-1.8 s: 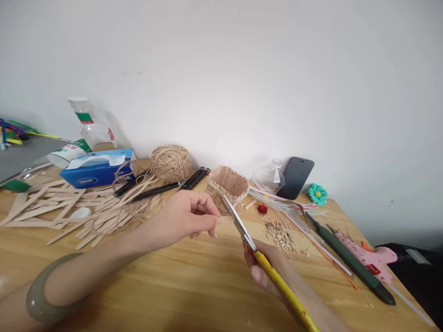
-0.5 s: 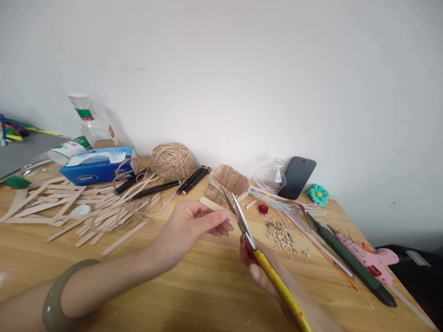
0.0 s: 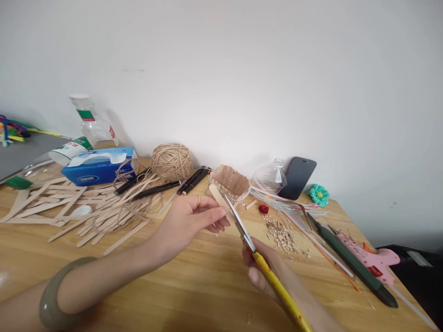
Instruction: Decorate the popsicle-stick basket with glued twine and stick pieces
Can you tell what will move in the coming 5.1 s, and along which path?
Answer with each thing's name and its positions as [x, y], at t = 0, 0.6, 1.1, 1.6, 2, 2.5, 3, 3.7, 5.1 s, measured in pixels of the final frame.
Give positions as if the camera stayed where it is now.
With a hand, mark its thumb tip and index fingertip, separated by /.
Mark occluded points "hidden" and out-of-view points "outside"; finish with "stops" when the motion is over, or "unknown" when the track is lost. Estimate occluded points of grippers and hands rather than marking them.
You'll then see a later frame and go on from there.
scissors with yellow and red handles: [253, 251] [253, 249] [248, 251] [247, 252] [249, 251] [250, 253] [252, 255] [251, 252] [245, 248]
wooden popsicle stick piece: [219, 198] [223, 198] [233, 202] [234, 201] [235, 201] [237, 203] [238, 204] [238, 202] [226, 209]
left hand: [228, 209]/[228, 219] [226, 210]/[223, 206] [229, 217]/[224, 215] [231, 217]/[223, 216] [232, 212]/[227, 221] [234, 223]/[229, 226] [232, 226]/[225, 226] [234, 218]/[229, 224] [230, 226]/[224, 231]
right hand: [244, 269]/[252, 271] [244, 263]/[248, 270] [237, 266]/[231, 257] [238, 265]/[230, 262] [239, 267]/[235, 268] [241, 269]/[241, 268] [244, 275]/[251, 273] [239, 268]/[248, 272] [230, 256]/[248, 268]

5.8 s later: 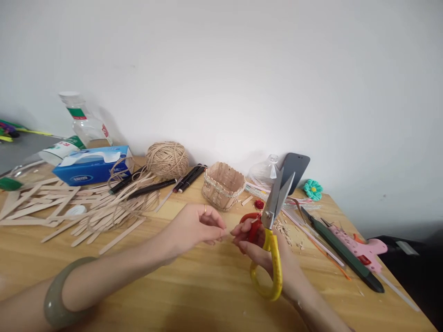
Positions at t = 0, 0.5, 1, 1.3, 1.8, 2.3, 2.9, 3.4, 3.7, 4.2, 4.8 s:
scissors with yellow and red handles: [269, 231] [269, 239] [250, 242] [245, 246] [245, 245] [245, 245] stops
wooden popsicle stick piece: [228, 234] [235, 245] [229, 216] [229, 214] [228, 214] [228, 213] [227, 216] stops
left hand: [229, 234]/[225, 232] [235, 243]/[231, 243] [231, 213]/[223, 217] [229, 214]/[223, 219] [228, 214]/[223, 219] [230, 212]/[224, 217] [230, 214]/[223, 219] [227, 216]/[222, 220] [227, 217]/[222, 220] [228, 215]/[223, 219] [230, 215]/[221, 215]
right hand: [236, 241]/[242, 234] [232, 246]/[245, 246] [237, 259]/[230, 251] [235, 265]/[224, 248] [235, 264]/[224, 251] [235, 263]/[230, 256] [236, 264]/[229, 254] [235, 266]/[239, 261] [235, 268]/[245, 264] [230, 264]/[243, 262] [239, 263]/[230, 257]

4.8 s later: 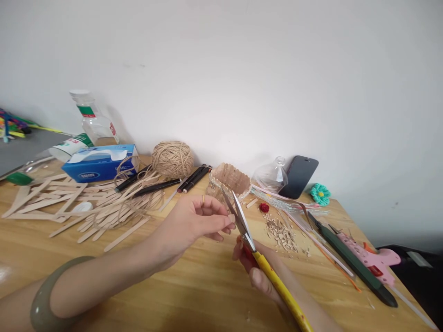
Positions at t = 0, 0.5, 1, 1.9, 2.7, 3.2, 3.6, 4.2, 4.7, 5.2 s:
wooden popsicle stick piece: [232, 219] [233, 223] [234, 224] [231, 226] [228, 215] [228, 211] [224, 209] stops
left hand: [237, 220]/[228, 219] [239, 224]/[226, 226] [243, 227]/[228, 228] [234, 228]/[226, 229] [233, 216]/[223, 215] [231, 210]/[223, 215] [230, 208]/[218, 210] [224, 209]/[217, 211] stops

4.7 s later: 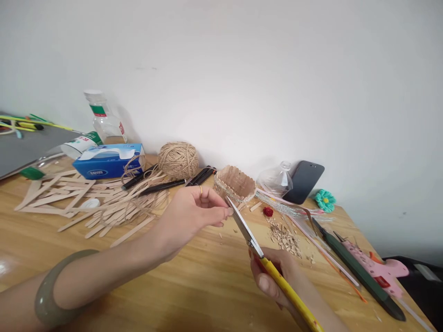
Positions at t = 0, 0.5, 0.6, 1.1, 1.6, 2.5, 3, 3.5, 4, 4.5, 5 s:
scissors with yellow and red handles: [262, 257] [260, 256] [263, 253] [278, 242] [284, 245] [256, 252] [256, 251] [255, 254] [255, 255] [256, 257] [258, 252]
wooden popsicle stick piece: [230, 211] [231, 211] [231, 210] [243, 244] [247, 252] [238, 218] [234, 216] [235, 221] stops
left hand: [232, 212]/[225, 213] [233, 209]/[225, 212] [234, 210]/[227, 210] [243, 241]/[244, 238] [249, 251]/[244, 245] [244, 221]/[235, 222] [236, 216]/[232, 214] [238, 220]/[224, 217] [235, 222]/[221, 218] [234, 223]/[220, 218] [235, 221]/[224, 215]
right hand: [255, 278]/[267, 284] [249, 278]/[268, 281] [249, 272]/[267, 278] [244, 259]/[252, 253] [249, 251]/[262, 250] [251, 273]/[239, 270] [249, 268]/[242, 271] [248, 275]/[244, 276] [248, 273]/[248, 275] [248, 277]/[253, 278] [250, 268]/[261, 279]

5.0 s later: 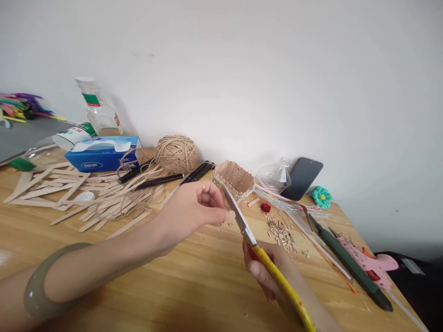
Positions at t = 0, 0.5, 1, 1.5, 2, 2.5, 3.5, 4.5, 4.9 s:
wooden popsicle stick piece: [230, 215] [232, 201] [233, 209] [235, 213] [235, 214] [236, 214] [235, 216] [233, 218] [234, 214]
left hand: [233, 215]/[222, 209] [233, 202]/[228, 204] [237, 208]/[230, 210] [242, 212]/[231, 215] [241, 214]/[231, 216] [239, 215]/[231, 216] [239, 216]/[230, 218] [236, 218]/[228, 218] [238, 216]/[232, 215]
right hand: [247, 262]/[257, 273] [257, 254]/[251, 268] [245, 265]/[236, 264] [244, 266]/[232, 255] [244, 265]/[233, 256] [247, 267]/[234, 258] [249, 268]/[240, 263] [250, 272]/[256, 274] [253, 273]/[256, 270]

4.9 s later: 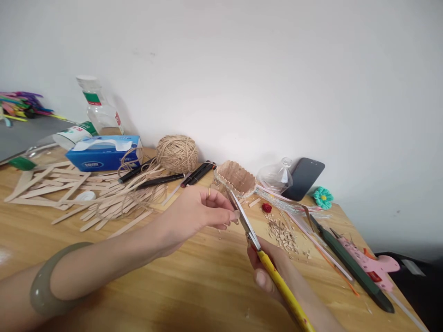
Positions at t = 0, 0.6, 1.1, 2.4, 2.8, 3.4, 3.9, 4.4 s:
scissors with yellow and red handles: [260, 250] [255, 250] [258, 250] [263, 243] [266, 239] [257, 247] stops
wooden popsicle stick piece: [237, 215] [237, 215] [238, 218] [236, 217] [235, 228] [237, 212] [238, 216] [237, 216]
left hand: [241, 217]/[235, 216] [244, 217]/[238, 219] [244, 220]/[237, 221] [240, 221]/[232, 222] [238, 231]/[234, 226] [242, 214]/[234, 212] [245, 217]/[234, 216] [245, 217]/[235, 216]
right hand: [257, 276]/[259, 272] [249, 270]/[242, 265] [254, 272]/[241, 264] [260, 261]/[251, 267] [260, 250]/[246, 256] [253, 267]/[239, 261] [252, 270]/[242, 263] [249, 267]/[247, 267]

